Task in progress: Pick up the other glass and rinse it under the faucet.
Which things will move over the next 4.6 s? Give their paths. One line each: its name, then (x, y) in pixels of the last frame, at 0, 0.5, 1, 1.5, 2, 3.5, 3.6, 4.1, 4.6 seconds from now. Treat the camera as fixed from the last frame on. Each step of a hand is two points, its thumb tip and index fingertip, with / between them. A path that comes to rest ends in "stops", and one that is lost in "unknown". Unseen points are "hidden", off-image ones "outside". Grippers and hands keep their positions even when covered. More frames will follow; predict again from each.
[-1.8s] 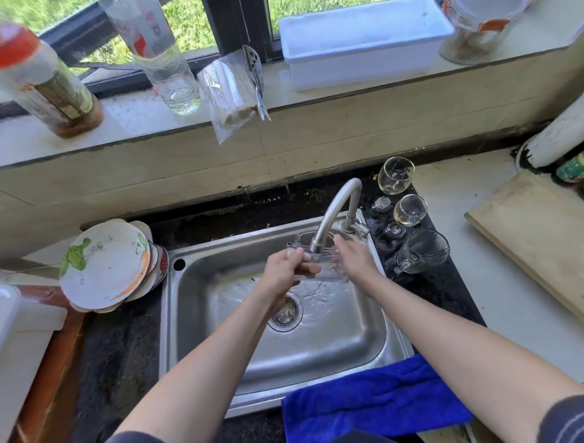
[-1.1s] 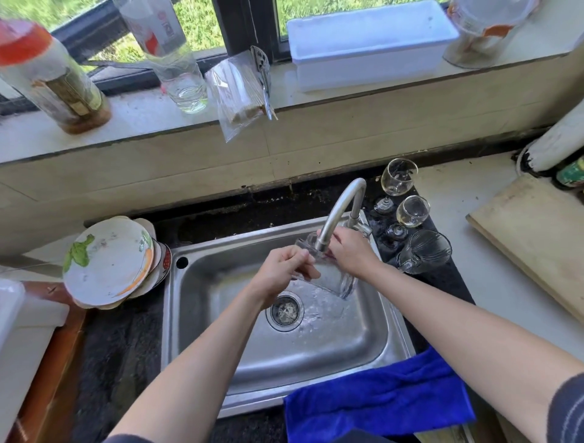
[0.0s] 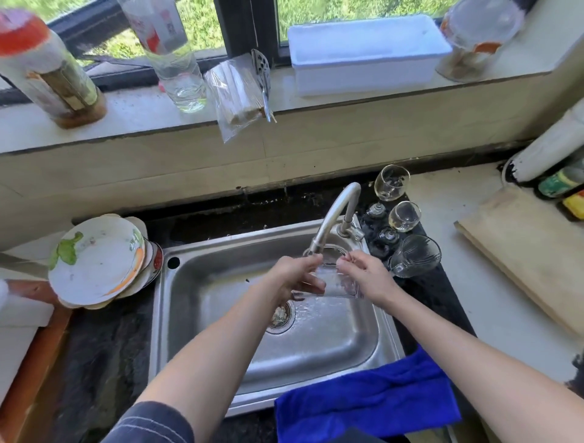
smooth clear glass mug: (330, 277) (326, 272) (313, 275) (305, 272) (313, 271) (306, 264) (308, 263) (312, 273) (298, 254)
left hand: (324, 257)/(320, 272) (302, 266)/(311, 266) (293, 268)/(299, 266) (285, 276)/(290, 275) (297, 268)/(305, 269) (305, 268)/(311, 277) (302, 262)/(304, 268) (293, 269)/(297, 275) (286, 261)/(293, 264)
right hand: (337, 262)/(340, 269) (329, 235)/(334, 232) (311, 252)/(321, 232) (312, 246)/(319, 236) (320, 239)/(315, 244) (321, 235)/(314, 246) (322, 237)/(316, 251) (330, 241)/(322, 251) (328, 248)/(320, 259)

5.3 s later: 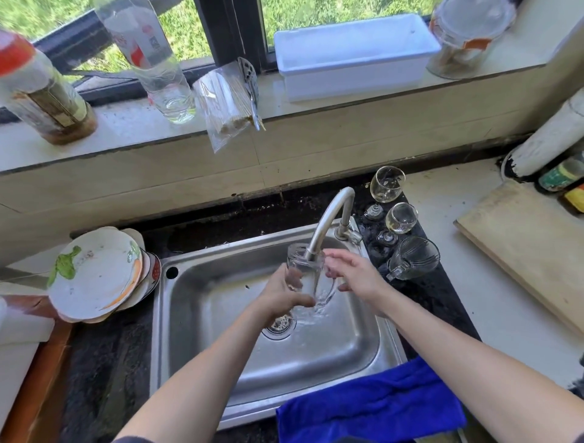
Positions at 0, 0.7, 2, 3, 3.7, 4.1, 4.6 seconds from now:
smooth clear glass mug: (306, 277) (309, 280) outside hidden hidden hidden hidden
left hand: (315, 305)/(301, 279) (302, 302)/(300, 271) (331, 343)/(337, 332) outside unknown
right hand: (324, 260)/(318, 254) (314, 244)/(306, 257) (399, 388)/(406, 403) unknown

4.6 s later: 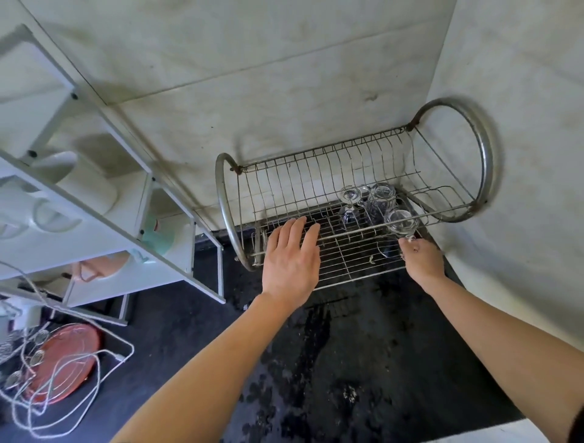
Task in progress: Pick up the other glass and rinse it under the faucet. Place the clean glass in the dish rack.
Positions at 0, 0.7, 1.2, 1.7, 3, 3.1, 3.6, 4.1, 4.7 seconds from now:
smooth clear glass mug: (397, 234) (352, 332) hidden hidden hidden hidden hidden hidden hidden
left hand: (312, 248)/(311, 228) outside outside outside outside outside outside outside outside
right hand: (402, 238)/(404, 258) (202, 422)/(202, 425) outside outside outside outside outside outside outside

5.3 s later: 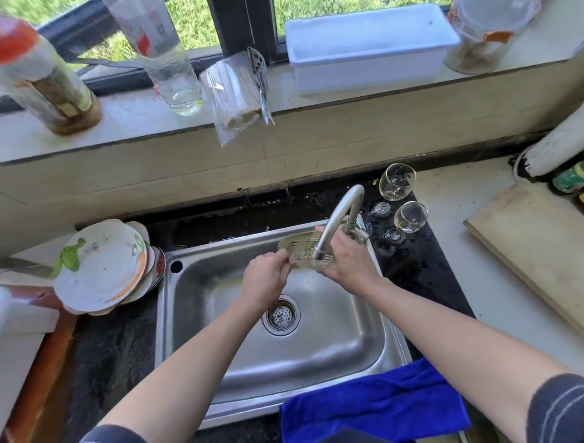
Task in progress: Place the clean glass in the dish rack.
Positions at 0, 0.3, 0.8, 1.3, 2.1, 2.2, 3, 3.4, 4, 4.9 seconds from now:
ribbed clear glass mug: (306, 250) (298, 269) (327, 272) (316, 258) (309, 289) (309, 274) (313, 254) (314, 251) (311, 253) (303, 268)
left hand: (291, 258)/(284, 262) (276, 266)/(267, 273) (299, 273)/(299, 283) (288, 251)/(289, 250) (283, 285)/(286, 296) (289, 282)/(294, 289) (291, 262)/(294, 264) (294, 270)/(300, 273) (296, 231)/(307, 244) (293, 243)/(293, 257)
right hand: (312, 264)/(320, 230) (299, 291)/(302, 249) (325, 291)/(319, 245) (316, 284)/(321, 237) (311, 279)/(325, 277) (313, 285)/(327, 277) (326, 287)/(310, 264) (324, 265)/(303, 256) (338, 268)/(316, 260) (326, 283)/(303, 271)

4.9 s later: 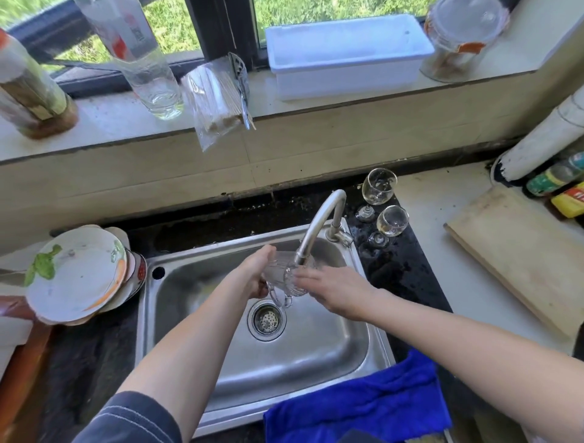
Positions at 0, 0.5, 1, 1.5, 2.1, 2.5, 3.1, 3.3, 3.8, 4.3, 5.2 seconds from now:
ribbed clear glass mug: (286, 273) (290, 269) (294, 271) (293, 257) (282, 270) (282, 274) (291, 267) (282, 264) (277, 278) (274, 282) (279, 269)
left hand: (277, 247)/(277, 262) (265, 286)/(270, 273) (268, 282)/(273, 280) (261, 271)/(274, 267) (267, 260)/(274, 258) (273, 262)/(280, 264) (273, 258)/(281, 267) (269, 253)/(289, 264) (268, 258)/(276, 270) (272, 266)/(277, 274) (267, 266)/(273, 270)
right hand: (309, 288)/(287, 276) (301, 296)/(285, 287) (312, 285)/(290, 271) (294, 277)/(296, 277) (311, 288)/(301, 278) (309, 297)/(279, 286) (291, 287)/(285, 281) (278, 287)/(274, 279) (323, 301)/(289, 292) (311, 296)/(290, 296) (291, 274)/(298, 251)

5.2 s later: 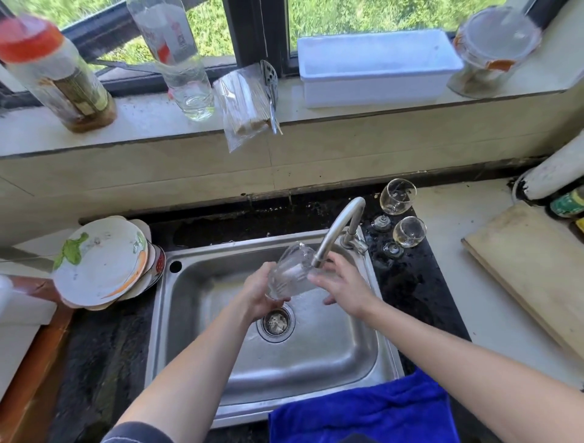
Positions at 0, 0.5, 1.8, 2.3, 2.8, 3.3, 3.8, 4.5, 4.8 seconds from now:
ribbed clear glass mug: (294, 271) (325, 285) (310, 289) (311, 278) (307, 268) (322, 295) (312, 282) (318, 290) (312, 276)
left hand: (282, 267)/(288, 271) (301, 279)/(299, 277) (284, 272)/(289, 284) (283, 271)/(289, 280) (281, 246)/(294, 254) (301, 257)/(312, 275) (284, 247)/(293, 262) (288, 254)/(293, 268) (282, 249)/(286, 262)
right hand: (306, 276)/(314, 255) (322, 258)/(326, 253) (296, 274)/(307, 265) (312, 250)/(311, 258) (303, 285)/(314, 257) (314, 254)/(315, 257) (317, 256)/(312, 276) (308, 256)/(303, 269) (316, 258)/(312, 278)

